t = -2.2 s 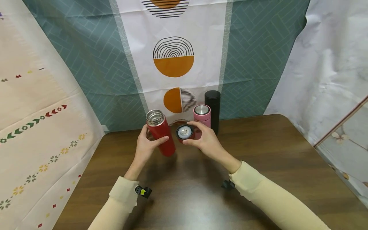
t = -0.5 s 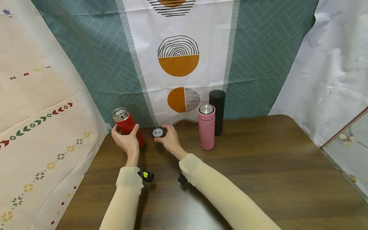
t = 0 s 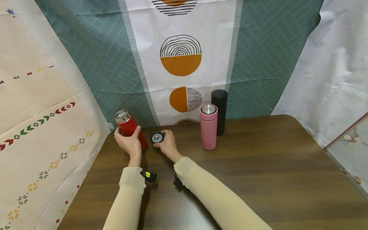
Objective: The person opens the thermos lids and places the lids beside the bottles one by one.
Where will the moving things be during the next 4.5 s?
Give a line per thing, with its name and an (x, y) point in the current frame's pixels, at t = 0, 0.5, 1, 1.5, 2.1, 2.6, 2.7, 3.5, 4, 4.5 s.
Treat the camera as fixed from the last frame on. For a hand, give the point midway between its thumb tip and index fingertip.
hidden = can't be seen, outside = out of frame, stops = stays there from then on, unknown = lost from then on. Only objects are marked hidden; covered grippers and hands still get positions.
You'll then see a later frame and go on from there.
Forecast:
left hand: (127, 126) (129, 127) (130, 127) (125, 123) (130, 116) (150, 111) (154, 111) (177, 113) (189, 117) (192, 118)
right hand: (156, 139) (156, 142) (156, 142) (156, 134) (156, 130) (168, 126) (172, 125) (198, 122) (214, 118) (218, 118)

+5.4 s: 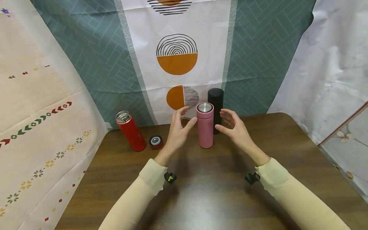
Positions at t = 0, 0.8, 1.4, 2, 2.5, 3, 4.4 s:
pink thermos bottle: (206, 132) (206, 132) (206, 132) (205, 132) (205, 132) (204, 134) (194, 153)
pink thermos lid: (205, 109) (205, 109) (205, 109) (205, 109) (205, 109) (203, 112) (191, 129)
left hand: (191, 112) (193, 111) (195, 109) (196, 108) (195, 108) (193, 108) (189, 127)
right hand: (218, 118) (213, 122) (208, 124) (205, 126) (204, 127) (202, 129) (191, 148)

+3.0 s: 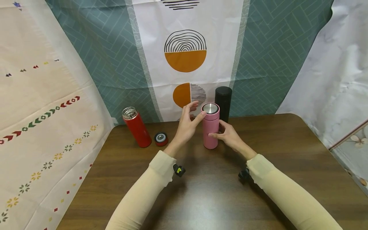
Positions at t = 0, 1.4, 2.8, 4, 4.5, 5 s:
pink thermos bottle: (210, 133) (201, 152) (200, 158) stops
pink thermos lid: (210, 111) (199, 129) (197, 135) stops
left hand: (200, 107) (196, 126) (199, 135) stops
right hand: (209, 127) (197, 146) stops

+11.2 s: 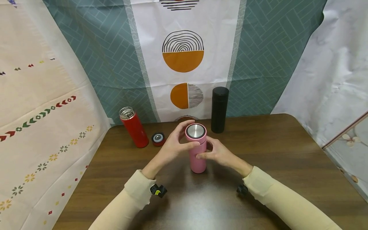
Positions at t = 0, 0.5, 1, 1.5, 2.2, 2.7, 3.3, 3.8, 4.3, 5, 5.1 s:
pink thermos lid: (195, 133) (196, 133) (196, 133) (195, 133) (195, 132) (196, 133) (195, 132) (191, 126) (184, 122) (180, 121) (180, 121)
left hand: (195, 132) (195, 132) (195, 132) (195, 132) (195, 132) (195, 132) (195, 133) (190, 126) (184, 120) (177, 120) (177, 120)

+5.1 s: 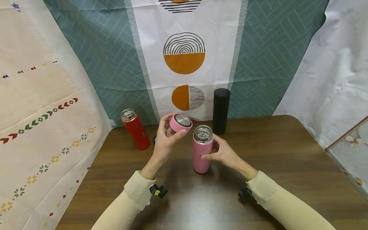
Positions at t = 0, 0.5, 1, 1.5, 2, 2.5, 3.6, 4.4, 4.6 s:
pink thermos bottle: (202, 151) (205, 147) (211, 141) (218, 138) (226, 135) (235, 132) (268, 119) (279, 115) (279, 116)
pink thermos lid: (181, 123) (181, 123) (185, 127) (196, 127) (204, 124) (214, 122) (241, 123) (250, 127) (250, 128)
left hand: (178, 122) (179, 122) (185, 124) (195, 126) (204, 123) (212, 122) (240, 123) (250, 127) (250, 128)
right hand: (199, 146) (202, 142) (208, 136) (216, 133) (224, 130) (233, 127) (266, 114) (279, 111) (280, 112)

